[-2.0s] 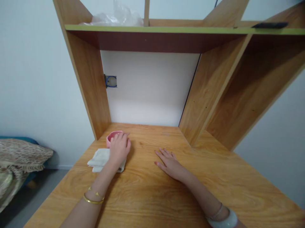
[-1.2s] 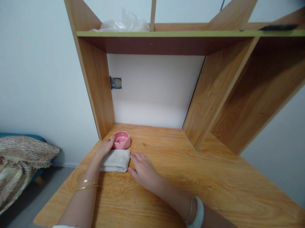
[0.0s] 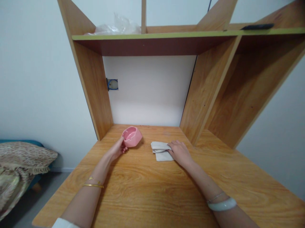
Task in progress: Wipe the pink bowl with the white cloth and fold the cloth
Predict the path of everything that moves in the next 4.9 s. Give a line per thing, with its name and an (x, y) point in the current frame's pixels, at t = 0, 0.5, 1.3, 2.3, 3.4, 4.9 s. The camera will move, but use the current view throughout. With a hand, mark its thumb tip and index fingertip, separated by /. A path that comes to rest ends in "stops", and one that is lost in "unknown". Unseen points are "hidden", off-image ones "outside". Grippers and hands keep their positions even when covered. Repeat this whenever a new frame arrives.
pink bowl: (132, 137) (143, 148) (147, 153) (155, 156) (155, 146) (154, 158)
white cloth: (163, 151) (164, 149) (157, 151) (164, 152) (163, 157) (166, 160)
left hand: (125, 136)/(127, 145) (135, 141)/(140, 145) (142, 143)/(146, 147) (155, 156)/(150, 149) (159, 162)/(151, 147) (152, 162)/(148, 138)
right hand: (168, 149)/(167, 148) (170, 142)/(167, 145) (162, 149)/(154, 142) (163, 148)/(163, 136) (160, 146)/(163, 137) (162, 152)/(162, 135)

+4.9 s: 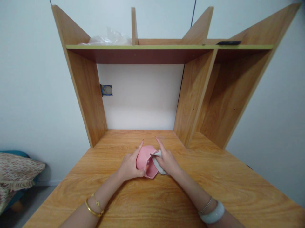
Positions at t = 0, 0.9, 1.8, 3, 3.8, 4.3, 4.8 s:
pink bowl: (146, 161) (146, 157) (147, 151) (147, 152) (143, 153) (139, 148) (142, 150)
white cloth: (158, 163) (158, 164) (156, 164) (156, 165) (156, 163) (149, 171) (147, 177)
left hand: (146, 167)/(142, 142) (144, 165)/(143, 144) (149, 164)/(141, 140) (147, 162)/(140, 143) (137, 150)/(139, 153) (130, 145)/(132, 158) (134, 147)/(136, 157)
right hand: (156, 156)/(156, 138) (155, 153)/(161, 136) (156, 152)/(160, 139) (156, 152)/(159, 141) (159, 148)/(162, 138) (153, 158)/(150, 160) (152, 150)/(154, 142)

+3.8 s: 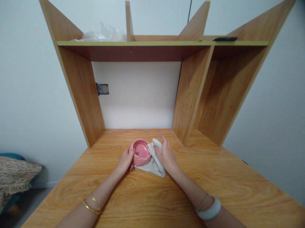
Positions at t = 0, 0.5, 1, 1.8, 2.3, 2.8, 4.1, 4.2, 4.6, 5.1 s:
pink bowl: (141, 152) (136, 148) (139, 149) (152, 145) (171, 143) (171, 143) (166, 141) stops
white cloth: (154, 161) (148, 170) (145, 176) (147, 175) (148, 176) (148, 176) (149, 172) (150, 167) (154, 161) (155, 161)
left hand: (135, 149)/(137, 153) (128, 145)/(130, 157) (132, 146)/(133, 156) (146, 165)/(146, 153) (147, 168)/(148, 163) (146, 166)/(148, 163) (134, 164)/(139, 158) (133, 162)/(137, 157) (136, 162)/(140, 156) (135, 163)/(140, 163)
right hand: (157, 147)/(160, 137) (151, 157)/(148, 159) (150, 149)/(152, 141) (163, 147)/(163, 136) (179, 142)/(179, 134) (179, 141)/(178, 136) (163, 152)/(155, 141) (166, 146)/(160, 137) (171, 141)/(169, 136) (173, 141)/(170, 133)

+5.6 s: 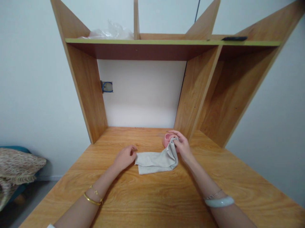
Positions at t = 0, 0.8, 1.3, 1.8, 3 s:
white cloth: (158, 160) (154, 165) (158, 164) (161, 165) (181, 161)
left hand: (134, 154)/(138, 152) (143, 153)/(143, 151) (145, 162)/(143, 160) (146, 158)/(144, 155) (141, 158)/(144, 151)
right hand: (172, 141)/(169, 133) (152, 163)/(142, 147) (162, 153)/(165, 152) (171, 161)/(174, 162) (142, 167)/(145, 156)

